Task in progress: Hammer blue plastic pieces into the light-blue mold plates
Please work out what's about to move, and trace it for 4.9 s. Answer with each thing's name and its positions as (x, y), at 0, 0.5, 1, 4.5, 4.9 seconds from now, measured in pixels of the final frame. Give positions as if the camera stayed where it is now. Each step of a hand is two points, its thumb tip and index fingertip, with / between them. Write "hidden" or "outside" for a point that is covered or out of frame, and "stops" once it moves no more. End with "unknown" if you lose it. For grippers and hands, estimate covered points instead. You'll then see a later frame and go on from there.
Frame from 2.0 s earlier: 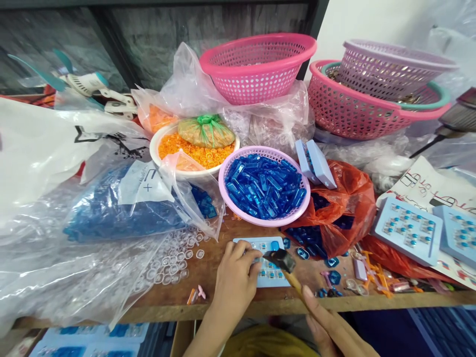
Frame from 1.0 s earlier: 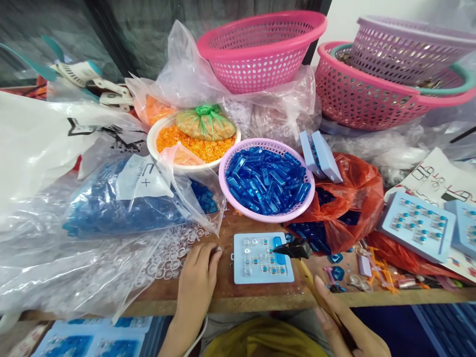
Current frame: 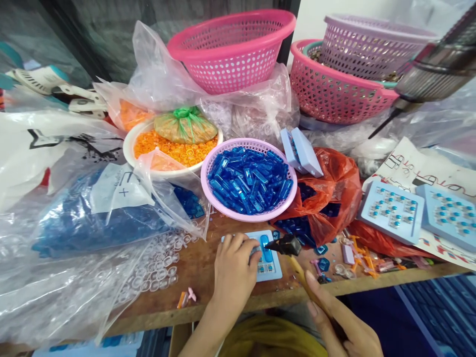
wooden-handled hammer: (297, 267) (289, 265) (286, 264) hidden hidden
left hand: (254, 250)/(259, 247) (256, 251)/(261, 248) (189, 239)/(193, 236) (259, 269)/(263, 269) (257, 266)/(263, 267)
right hand: (316, 310)/(308, 280) (309, 306)/(300, 277) (306, 303)/(296, 275) unknown

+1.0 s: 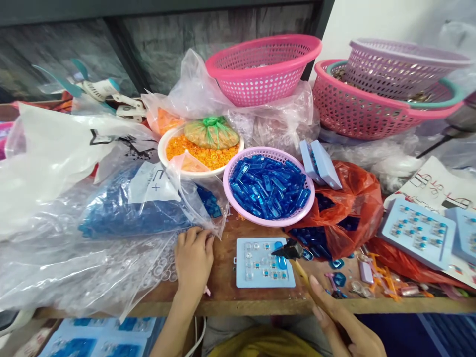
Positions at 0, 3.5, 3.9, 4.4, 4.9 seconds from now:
wooden-handled hammer: (300, 271) hidden hidden hidden (317, 283)
left hand: (206, 235)/(210, 233) (273, 271)/(277, 272) (270, 269)/(277, 270) (256, 272)/(259, 268) (224, 256)/(230, 254)

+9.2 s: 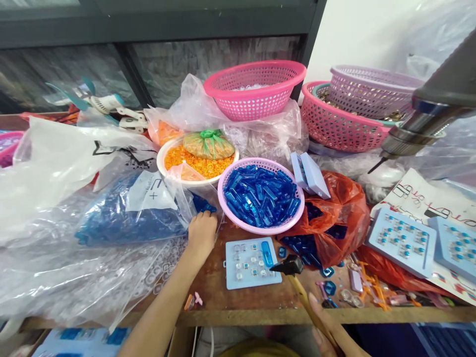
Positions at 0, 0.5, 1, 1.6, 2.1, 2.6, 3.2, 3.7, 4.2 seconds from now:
wooden-handled hammer: hidden hidden (294, 282) (285, 268) (279, 263) (277, 269) (314, 274) (348, 285) (347, 286)
light-blue mold plate: (253, 263) (253, 263) (253, 263) (255, 265) (254, 269) stops
left hand: (211, 223)/(219, 224) (243, 252)/(251, 245) (246, 245)/(253, 242) (251, 251)/(254, 242) (251, 257)/(257, 245) (249, 258)/(255, 250) (248, 265)/(254, 268) (297, 269)/(305, 270) (293, 284)/(305, 275)

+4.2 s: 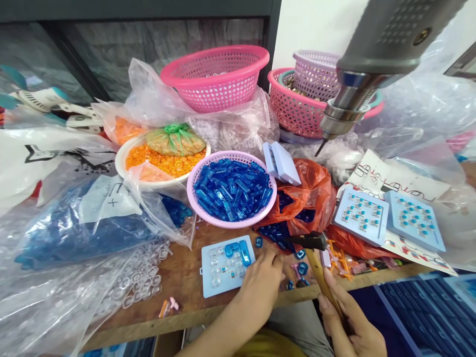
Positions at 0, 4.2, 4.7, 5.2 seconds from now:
wooden-handled hammer: (316, 266) hidden (255, 283) (244, 277)
left hand: (270, 272)/(282, 262) (225, 275)/(224, 258) (233, 282)/(228, 255) (229, 278)/(227, 250)

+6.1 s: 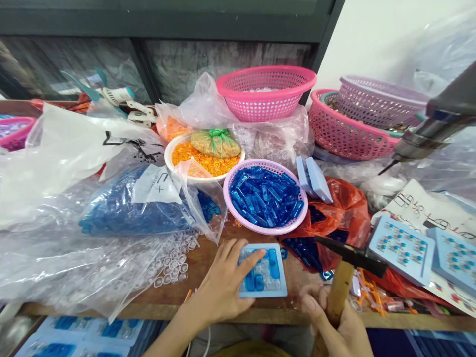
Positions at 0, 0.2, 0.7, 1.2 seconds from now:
wooden-handled hammer: (340, 288) (318, 266) (253, 267) (219, 293)
light-blue mold plate: (260, 271) (264, 284) (190, 309) hidden
left hand: (245, 291)/(263, 252) (239, 305)/(269, 274) (152, 354)/(168, 286) unknown
right hand: (305, 293)/(321, 316) (287, 275)/(308, 290) (215, 300)/(247, 295) (190, 335)/(221, 325)

